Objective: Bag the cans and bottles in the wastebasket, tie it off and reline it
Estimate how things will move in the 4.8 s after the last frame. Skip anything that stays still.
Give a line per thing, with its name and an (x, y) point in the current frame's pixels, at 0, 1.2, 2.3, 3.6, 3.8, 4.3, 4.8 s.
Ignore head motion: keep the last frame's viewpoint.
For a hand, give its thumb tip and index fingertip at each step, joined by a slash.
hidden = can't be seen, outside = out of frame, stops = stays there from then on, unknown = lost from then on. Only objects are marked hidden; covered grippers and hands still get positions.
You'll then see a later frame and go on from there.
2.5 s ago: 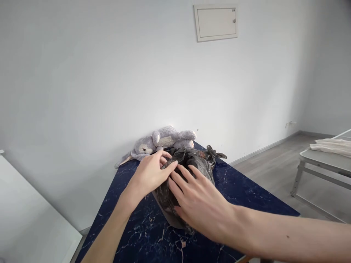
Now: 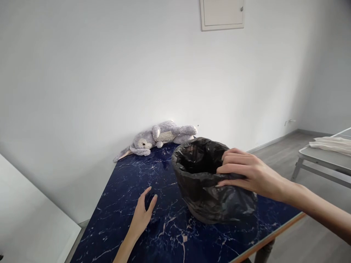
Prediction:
mauve plastic wastebasket: (211, 186) (247, 162) stops
black bin liner: (213, 179) (255, 157) stops
left hand: (155, 196)/(151, 187) (160, 203)/(159, 195) (154, 197)/(153, 189) stops
right hand: (220, 183)/(217, 176) (195, 186)/(190, 188) (186, 183)/(186, 185) (200, 171)/(199, 168) (201, 171)/(200, 168) (203, 171)/(203, 168) (200, 173)/(200, 171)

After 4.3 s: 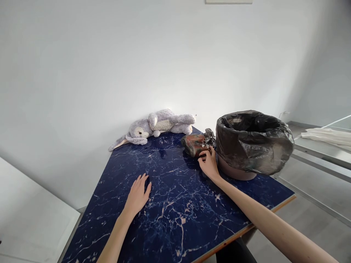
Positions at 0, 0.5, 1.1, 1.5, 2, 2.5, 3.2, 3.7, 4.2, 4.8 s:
translucent black trash bag: (199, 144) (197, 144) (195, 145) (195, 145) (195, 145) (186, 147) (175, 160) (165, 167) stops
orange soda can: hidden (189, 146) (189, 146) (189, 146) (189, 146) (176, 143) (165, 148) (153, 153) stops
left hand: (151, 184)/(149, 176) (151, 184)/(149, 176) (152, 185)/(150, 177) (152, 185)/(151, 177) (152, 185)/(151, 177) (152, 184)/(151, 176) (162, 184)/(163, 174) (164, 183)/(166, 179) (155, 178)/(155, 177) (150, 177)/(146, 170)
right hand: (200, 158)/(200, 155) (198, 160)/(197, 158) (195, 160)/(195, 159) (195, 160)/(195, 160) (195, 162)/(195, 159) (199, 156)/(197, 152) (179, 183)/(178, 173) (178, 182)/(177, 179) (180, 175)/(180, 175) (181, 173)/(180, 168)

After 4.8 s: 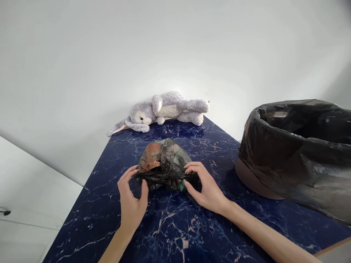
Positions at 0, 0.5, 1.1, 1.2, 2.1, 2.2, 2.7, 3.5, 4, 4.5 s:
translucent black trash bag: (165, 165) (167, 166) (163, 169) (160, 169) (163, 183) (162, 183) (164, 177) (163, 175) (168, 182) (166, 187)
clear bottle with teal cap: hidden hidden (169, 179) (169, 179) (169, 179) (169, 179) (169, 179) (165, 182) (148, 180) (116, 185)
left hand: (146, 181)/(140, 171) (162, 189)/(162, 183) (132, 175)/(130, 178) (125, 174)/(124, 177) (162, 201)/(169, 199) (162, 200)/(168, 203) (160, 200)/(165, 188) (161, 197)/(174, 192) (137, 186)/(123, 177) unknown
right hand: (187, 181)/(186, 174) (182, 189)/(182, 186) (188, 176)/(190, 177) (190, 171)/(193, 173) (184, 197)/(200, 210) (184, 196)/(199, 208) (193, 177)/(191, 172) (187, 189)/(179, 187) (190, 183)/(183, 181) (193, 183)/(185, 177)

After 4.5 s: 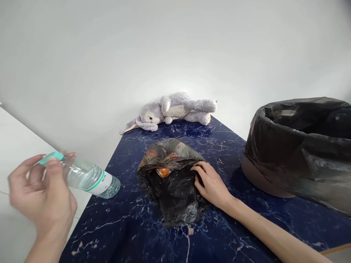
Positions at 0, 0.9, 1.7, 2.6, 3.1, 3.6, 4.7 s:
translucent black trash bag: (173, 180) (178, 179) (184, 174) (190, 181) (185, 185) (183, 187) (185, 187)
clear bottle with teal cap: (131, 171) (95, 176) stops
clear bottle with teal cap: hidden (195, 156) hidden (191, 166) (72, 227) (71, 207) (78, 198)
orange soda can: (165, 167) (165, 167) (165, 167) (165, 167) (165, 167) (170, 174) (173, 215)
right hand: (198, 176)/(191, 171) (204, 165)/(206, 160) (206, 163)/(209, 156) (206, 166)/(200, 160) (195, 177)/(189, 168) (189, 178)/(180, 172) (182, 235)/(165, 195)

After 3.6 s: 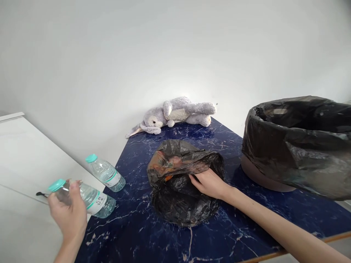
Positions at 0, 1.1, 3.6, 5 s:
translucent black trash bag: (184, 183) (185, 179) (186, 185) (187, 192)
clear bottle with teal cap: (88, 199) (94, 190) stops
orange soda can: (172, 169) (175, 201) (88, 227) (88, 227)
orange soda can: (157, 161) (157, 161) hidden (130, 189)
left hand: (82, 180)/(72, 183) (151, 216)/(145, 194) (166, 194)/(164, 183) (141, 187)/(126, 182)
right hand: (190, 175)/(182, 169) (182, 219)/(167, 186) (171, 163)/(164, 159) (190, 184)/(190, 177)

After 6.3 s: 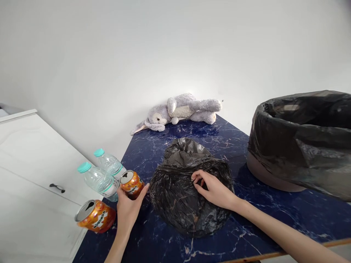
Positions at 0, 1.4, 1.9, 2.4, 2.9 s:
translucent black trash bag: (190, 188) (202, 208) (210, 210) (199, 201) (196, 188)
left hand: (147, 184)/(128, 181) (172, 234)/(178, 238) (190, 189)/(188, 170) (174, 190)/(168, 175) (164, 221)/(164, 216)
right hand: (195, 184)/(192, 181) (263, 229)/(244, 220) (208, 215)/(197, 189) outside/(195, 226) (239, 181)/(229, 180)

